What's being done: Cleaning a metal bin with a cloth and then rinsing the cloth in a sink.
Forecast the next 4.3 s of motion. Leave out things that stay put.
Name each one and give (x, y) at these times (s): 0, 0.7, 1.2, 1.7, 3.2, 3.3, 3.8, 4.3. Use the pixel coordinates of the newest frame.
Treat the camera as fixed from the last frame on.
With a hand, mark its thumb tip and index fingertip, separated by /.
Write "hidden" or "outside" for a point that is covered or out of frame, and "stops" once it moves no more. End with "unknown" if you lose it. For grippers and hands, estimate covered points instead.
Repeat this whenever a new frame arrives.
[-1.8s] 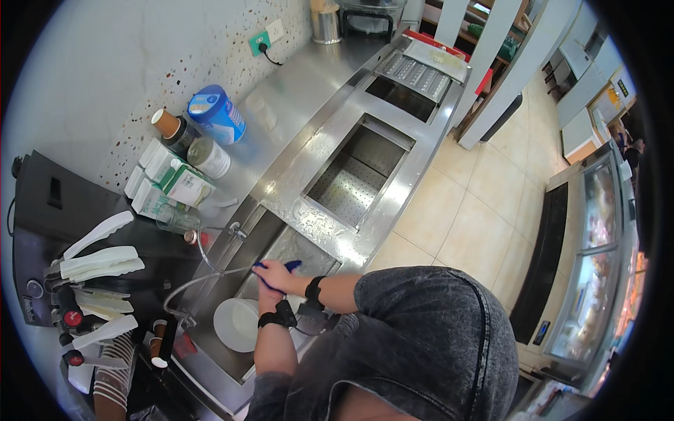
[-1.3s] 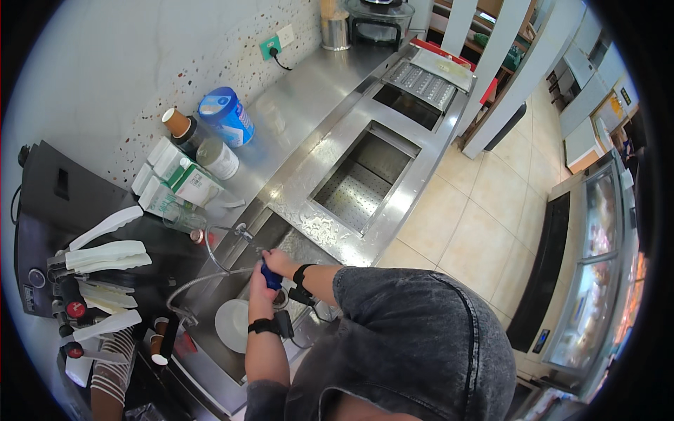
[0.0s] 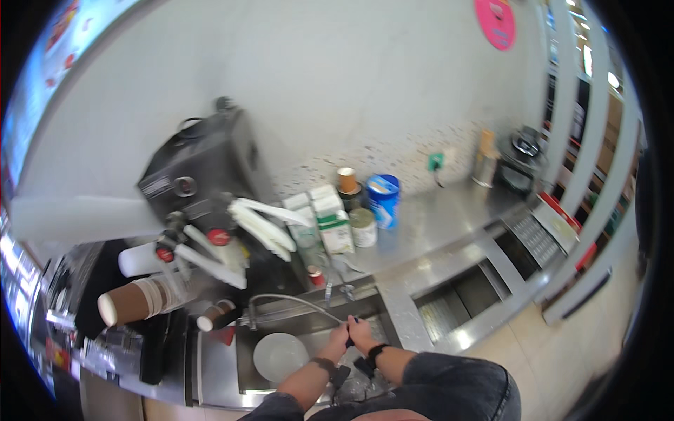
dark blue cloth: (351, 337) (344, 321) (344, 326) (336, 328) (347, 327) (346, 332) (354, 330) (363, 323)
left hand: (344, 325)/(348, 327) (337, 330)/(337, 335) (338, 320)/(336, 314) (328, 332)/(323, 316) (334, 324)/(330, 323) (337, 320)/(334, 319) (348, 321)/(345, 321) (356, 323)/(358, 319)
right hand: (343, 318)/(345, 326) (346, 308)/(348, 309) (352, 313)/(346, 320) (352, 318)/(352, 319) (352, 319)/(356, 312) (348, 318)/(354, 317) stops

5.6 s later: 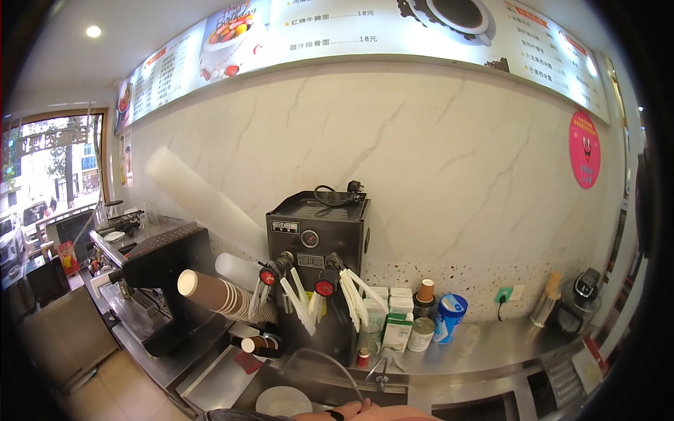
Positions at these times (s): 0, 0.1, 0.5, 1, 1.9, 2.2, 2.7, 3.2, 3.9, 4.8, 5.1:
left hand: (377, 399)/(381, 401) (378, 399)/(381, 400) (380, 401)/(383, 404) (367, 405)/(368, 407) (369, 406)/(364, 405) (367, 401)/(362, 402) (365, 395)/(364, 396) (367, 391)/(367, 394) (367, 405)/(379, 411) (374, 408)/(374, 415) (370, 419)/(370, 419)

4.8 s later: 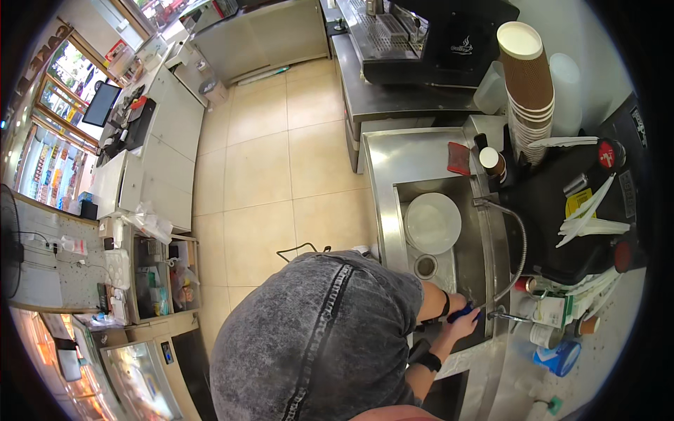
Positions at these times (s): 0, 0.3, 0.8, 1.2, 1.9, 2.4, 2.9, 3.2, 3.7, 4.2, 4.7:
dark blue cloth: (460, 313) (453, 315) (457, 303) (455, 296) (455, 284) (445, 299) (447, 292) (458, 304) (460, 289) (463, 298) (455, 288)
left hand: (466, 312)/(458, 314) (452, 314)/(452, 313) (477, 280)/(470, 278) (467, 268)/(458, 259) (463, 286)/(466, 281) (464, 297)/(464, 298) (466, 284)/(464, 289) (473, 272)/(469, 278) (483, 275)/(482, 282) (480, 297)/(470, 305) (466, 276)/(459, 282)
right hand: (480, 311)/(474, 312) (474, 307)/(469, 313) (473, 317)/(469, 315) (474, 315)/(472, 315) (456, 291)/(452, 293) (470, 303)/(461, 299) (471, 299)/(465, 298) (464, 335)/(461, 328) (454, 312)/(447, 315) (465, 309)/(454, 294) (470, 314)/(469, 314)

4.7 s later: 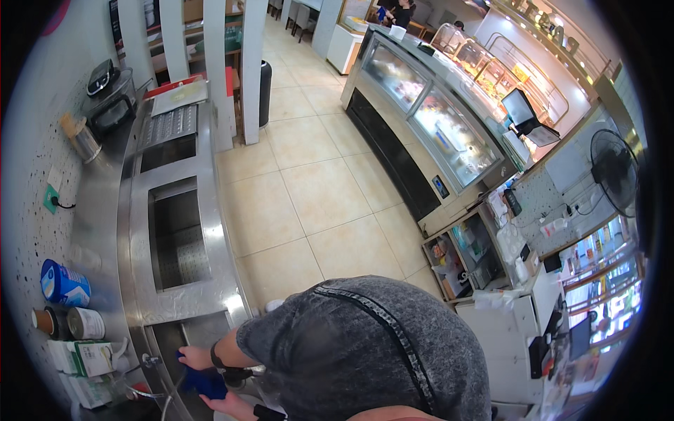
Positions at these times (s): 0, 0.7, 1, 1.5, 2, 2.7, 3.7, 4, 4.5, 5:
dark blue cloth: (205, 381) (213, 375) (216, 372) (203, 349) (197, 363) (210, 372) (197, 367) (197, 375) (199, 372) (193, 379)
left hand: (198, 392)/(200, 381) (197, 368)/(201, 358) (199, 381)/(204, 373) (202, 415)/(205, 411) (205, 401)/(201, 397) (193, 375)/(194, 369) (199, 373)/(208, 371) (196, 383)/(198, 385) (196, 392)/(209, 385) (197, 387)/(204, 382)
right hand: (179, 360)/(180, 357) (199, 374)/(206, 371) (194, 367)/(202, 362) (179, 350)/(189, 345) (183, 367)/(183, 361) (188, 372)/(199, 368) (186, 362)/(190, 361) (187, 369)/(182, 365) (185, 368)/(178, 368) (178, 367)/(173, 366)

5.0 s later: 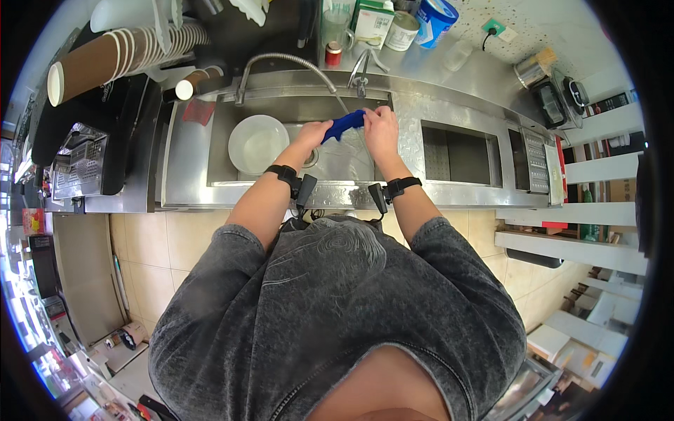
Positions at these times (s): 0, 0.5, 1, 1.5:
dark blue cloth: (344, 124) (339, 137) (360, 132) (361, 142)
left hand: (331, 122)/(332, 132) (328, 113)/(337, 126) (336, 136)/(341, 139) (344, 134)/(353, 140)

